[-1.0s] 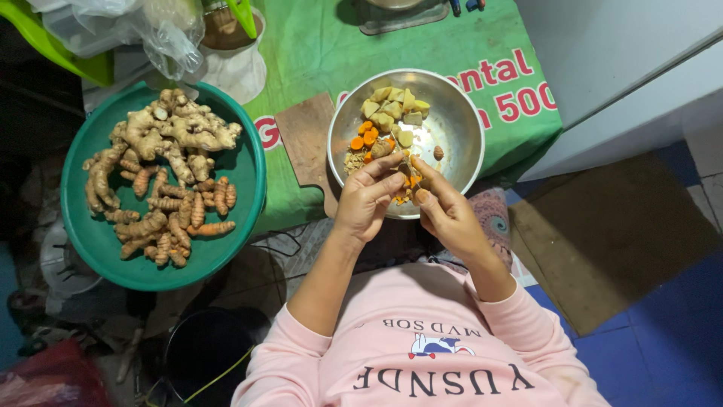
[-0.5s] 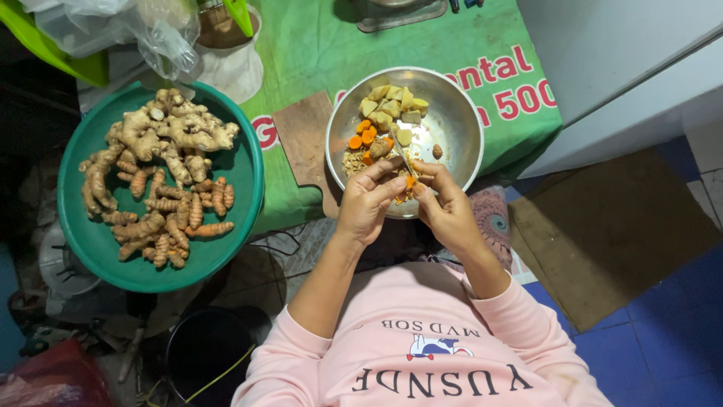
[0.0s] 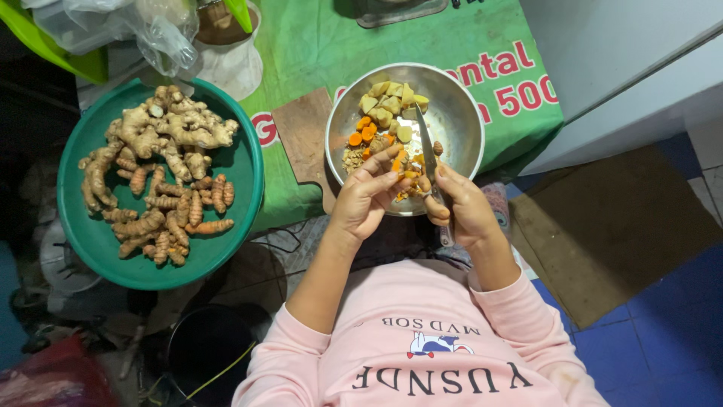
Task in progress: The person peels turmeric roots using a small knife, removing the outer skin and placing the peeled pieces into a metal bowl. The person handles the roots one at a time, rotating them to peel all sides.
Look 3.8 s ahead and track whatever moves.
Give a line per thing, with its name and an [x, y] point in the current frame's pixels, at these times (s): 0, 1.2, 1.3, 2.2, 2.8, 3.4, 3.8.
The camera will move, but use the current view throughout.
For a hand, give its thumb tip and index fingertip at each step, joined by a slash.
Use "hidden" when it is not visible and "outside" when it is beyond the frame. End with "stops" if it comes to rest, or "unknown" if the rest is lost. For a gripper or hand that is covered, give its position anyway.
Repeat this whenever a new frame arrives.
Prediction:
small knife: [429, 162] [391, 172] [391, 173] [398, 167] [399, 164] stops
partly peeled turmeric root: [399, 162] [388, 180] [388, 180] [399, 182] stops
left hand: [394, 172]/[399, 148] [389, 178]/[388, 147] [389, 178]/[388, 147] [394, 172]/[398, 155] stops
right hand: [440, 172]/[426, 175] [411, 207]/[405, 172] [411, 205]/[404, 174] [415, 197]/[410, 169] [412, 193]/[411, 167] [410, 192]/[413, 162] [412, 190]/[408, 158]

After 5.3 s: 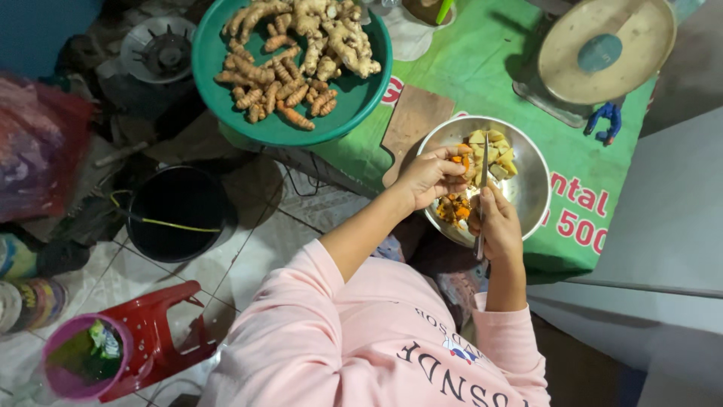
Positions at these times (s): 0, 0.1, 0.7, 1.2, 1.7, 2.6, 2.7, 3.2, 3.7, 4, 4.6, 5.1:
small knife: [483, 181] [485, 178] [497, 168] [518, 200] [550, 201] [484, 134] [457, 141] [432, 134] [435, 132] [434, 135] [433, 132] [434, 128]
metal bowl: [485, 181] [485, 181] [485, 181] [498, 181] [493, 172] [455, 140] [457, 130] stops
partly peeled turmeric root: [460, 162] [461, 160] [459, 166] hidden hidden [423, 128] [424, 127] [420, 122] [422, 122] [422, 119] [420, 122] [425, 132]
left hand: [460, 167]/[468, 151] [463, 166]/[470, 149] [460, 171]/[464, 152] [447, 163]/[456, 146] [444, 155]/[455, 137] [430, 136]/[432, 114] [424, 142]/[428, 114] [422, 140]/[425, 111] [425, 139]/[425, 113] [424, 138]/[425, 114] [423, 137]/[426, 121] [427, 138]/[431, 123]
right hand: [484, 187]/[474, 176] [487, 183]/[477, 169] [499, 174]/[493, 174] [510, 207]/[529, 199] [534, 215]/[546, 197] [481, 150]/[484, 127] [456, 158]/[458, 134] [435, 156]/[439, 125] [436, 154]/[441, 127] [436, 160]/[443, 132] [433, 155]/[437, 128] [436, 149]/[440, 131]

